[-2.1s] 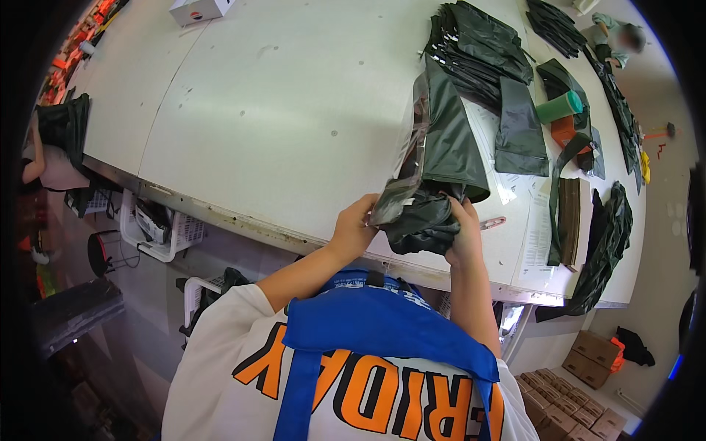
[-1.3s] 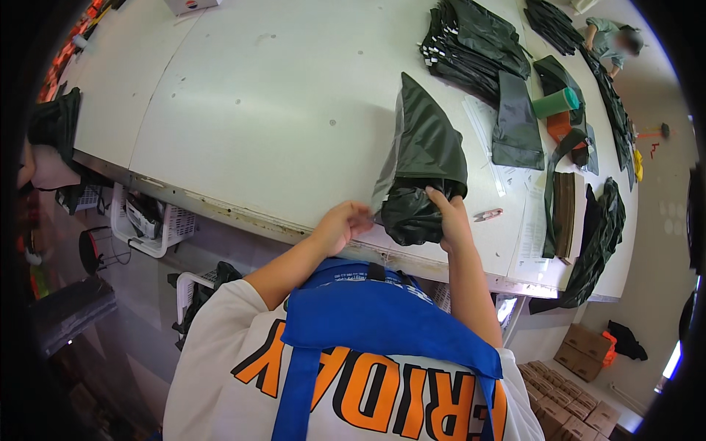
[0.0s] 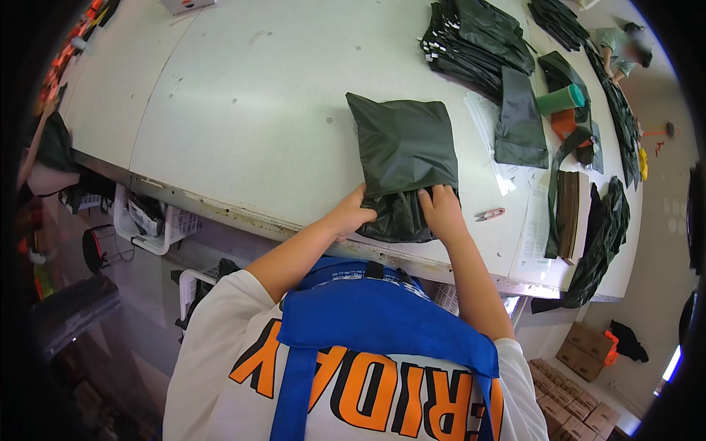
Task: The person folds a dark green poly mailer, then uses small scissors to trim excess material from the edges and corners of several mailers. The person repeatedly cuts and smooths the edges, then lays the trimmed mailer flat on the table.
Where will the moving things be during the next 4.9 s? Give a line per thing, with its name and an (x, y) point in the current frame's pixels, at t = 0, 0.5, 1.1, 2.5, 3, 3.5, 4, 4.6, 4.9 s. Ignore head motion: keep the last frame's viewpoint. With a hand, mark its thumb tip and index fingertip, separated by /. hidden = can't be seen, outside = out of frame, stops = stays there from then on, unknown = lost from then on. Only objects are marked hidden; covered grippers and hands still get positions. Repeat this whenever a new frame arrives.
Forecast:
dark green packaging pouch with clear printed front: (406, 144) (407, 151) (386, 149) (394, 154) (383, 159) (385, 159) (379, 168) (431, 144) (413, 187)
folded dark green raincoat: (399, 215) (401, 224) (391, 236) (392, 229) (383, 233) (374, 232) (386, 240) (369, 167) (360, 153)
left hand: (383, 217)/(382, 185) (382, 220)/(375, 184) (417, 195)/(427, 185) (375, 218)/(374, 197) (365, 229)/(362, 194) (351, 213)/(351, 195) (354, 238)/(354, 210) (312, 139)/(338, 135) (360, 188)/(345, 171)
right hand: (422, 194)/(427, 189) (413, 188)/(416, 166) (388, 185)/(391, 169) (365, 161)/(371, 134) (354, 171)/(361, 143) (383, 175)/(393, 157) (415, 206)/(425, 200) (424, 215)/(414, 219) (416, 168)/(425, 150)

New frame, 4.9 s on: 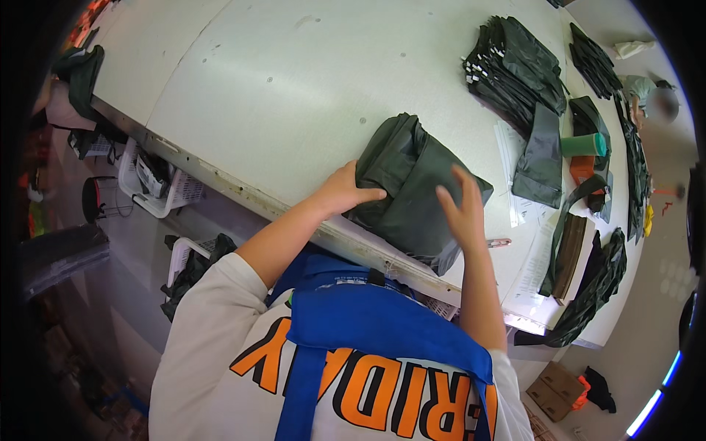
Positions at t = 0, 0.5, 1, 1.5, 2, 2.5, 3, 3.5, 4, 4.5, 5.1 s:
dark green packaging pouch with clear printed front: (432, 204) (425, 238) (440, 245) (443, 245) (504, 186) (410, 143) (410, 144) (410, 149) (409, 161) (474, 199) (427, 255)
folded dark green raincoat: (388, 160) (398, 183) (417, 201) (419, 201) (404, 197) (389, 194) (388, 196) (381, 199) (397, 215) (465, 175) (403, 208)
left hand: (382, 194)/(369, 173) (398, 197)/(379, 179) (419, 220)/(401, 191) (422, 199)/(408, 193) (458, 221)/(493, 162) (400, 240)/(400, 218) (411, 237)/(406, 222) (393, 245)/(397, 237) (372, 224)/(395, 212) (416, 191)/(437, 135) (412, 208)/(399, 200)
right hand: (442, 187)/(453, 171) (433, 166)/(438, 151) (438, 180)/(439, 163) (444, 185)/(443, 171) (509, 212)/(533, 189) (443, 228)/(445, 210) (420, 222)/(419, 213) (413, 229)/(413, 222) (416, 250)/(432, 218) (555, 256)/(555, 152) (428, 178)/(431, 166)

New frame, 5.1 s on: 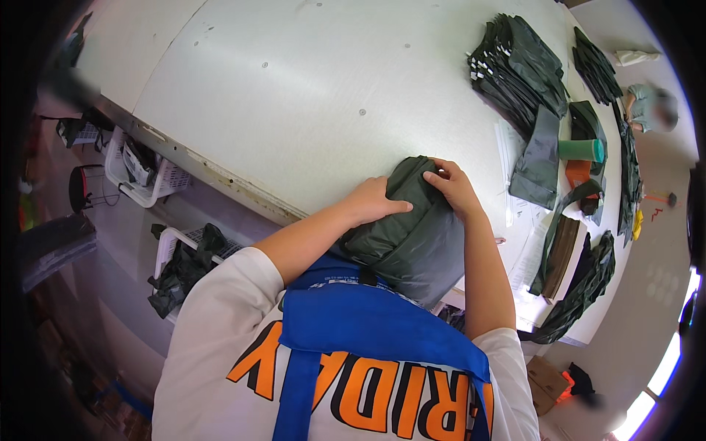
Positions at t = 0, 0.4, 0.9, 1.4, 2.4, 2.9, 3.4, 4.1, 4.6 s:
dark green packaging pouch with clear printed front: (422, 254) (432, 258) (435, 258) (439, 261) (437, 264) (420, 250) (417, 243) (411, 225) (449, 214)
folded dark green raincoat: (399, 204) (413, 209) (414, 213) (415, 224) (417, 224) (423, 192) (433, 186) (404, 198) (406, 192)
left hand: (409, 205)/(395, 195) (419, 225)/(404, 198) (418, 223)/(402, 187) (416, 194)/(420, 210) (411, 189)/(414, 181) (413, 175)/(410, 172) (418, 182)/(410, 182) (371, 181)/(367, 180) (387, 172)/(386, 167)
right hand: (426, 175)/(429, 161) (435, 190)/(436, 175) (440, 194)/(444, 181) (447, 207)/(439, 176) (450, 205)/(448, 192) (426, 196)/(429, 174) (434, 184)/(455, 170) (426, 191)/(443, 177) (391, 224)/(397, 212)

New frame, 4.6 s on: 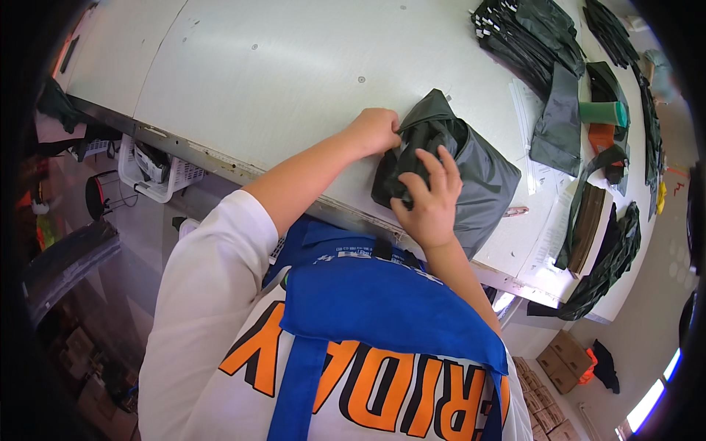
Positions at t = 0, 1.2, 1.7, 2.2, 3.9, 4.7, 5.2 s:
dark green packaging pouch with clear printed front: (463, 182) (464, 164) (456, 165) (466, 165) (461, 160) (448, 167) (462, 216)
left hand: (394, 141)/(392, 136) (408, 181)/(401, 178) (411, 150)/(404, 137) (444, 144)/(438, 142) (407, 189)/(402, 182) (398, 168)/(387, 144) (422, 220)/(427, 185)
right hand: (400, 196)/(405, 182) (412, 194)/(413, 168) (413, 190)/(427, 138) (424, 170)/(426, 140) (422, 179)/(428, 176) (447, 135)/(454, 127) (398, 233)/(457, 212)

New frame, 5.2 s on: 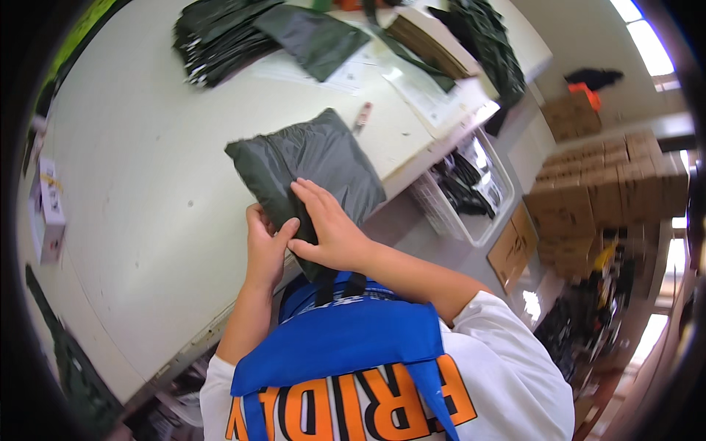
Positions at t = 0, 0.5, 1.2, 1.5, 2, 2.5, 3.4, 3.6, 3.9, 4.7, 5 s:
dark green packaging pouch with clear printed front: (309, 182) (488, 228) hidden hidden hidden hidden hidden hidden hidden hidden hidden
loose dark green hooded raincoat: hidden hidden hidden hidden (350, 360) (353, 364) (347, 416) (332, 422) (252, 386) (128, 80) (167, 134)
left hand: (294, 219)/(274, 200) (472, 270)/(477, 248) (405, 290)/(396, 280) (380, 331)/(372, 332) (376, 358)/(372, 379) (370, 360)/(367, 359) (384, 399)/(383, 396) (364, 421)/(360, 391) (291, 436)/(277, 395) (97, 192)/(99, 197) (186, 209)/(144, 198)
right hand: (292, 246)/(300, 186) (512, 241)/(513, 229) (440, 191)/(441, 192) (406, 269)/(393, 263) (410, 236)/(407, 230) (365, 298)/(362, 291) (346, 432)/(336, 433) outside unknown

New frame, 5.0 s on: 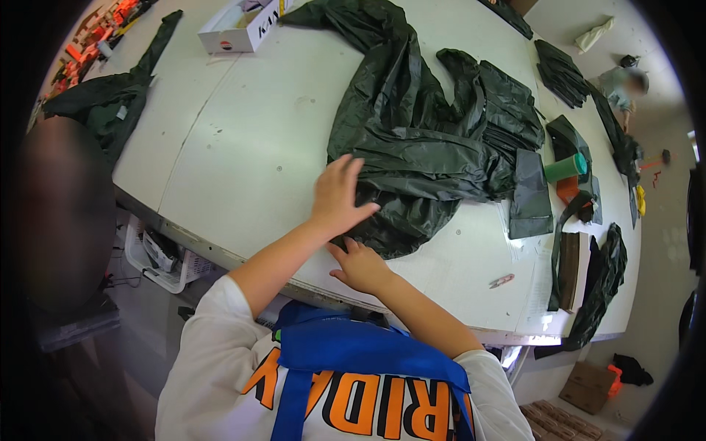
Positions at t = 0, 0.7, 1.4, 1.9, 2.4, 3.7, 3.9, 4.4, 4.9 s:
loose dark green hooded raincoat: (408, 138) (369, 148) (382, 102) (384, 134) (382, 143) (378, 159) (378, 165) (377, 173) (381, 178)
left hand: (372, 206)/(359, 159) (251, 195)/(224, 176) (373, 160)/(369, 140) (345, 237)/(339, 213) (305, 184)/(310, 170) (351, 251)/(365, 239) (356, 273)/(365, 267) (299, 264)/(313, 255) (306, 261)/(303, 260)
right hand: (335, 276)/(332, 245) (422, 218)/(428, 192) (407, 140)/(415, 134) (379, 286)/(376, 271) (477, 297)/(449, 262) (399, 296)/(445, 267) (436, 255)/(440, 240) (455, 282)/(450, 274) (373, 303)/(376, 284)

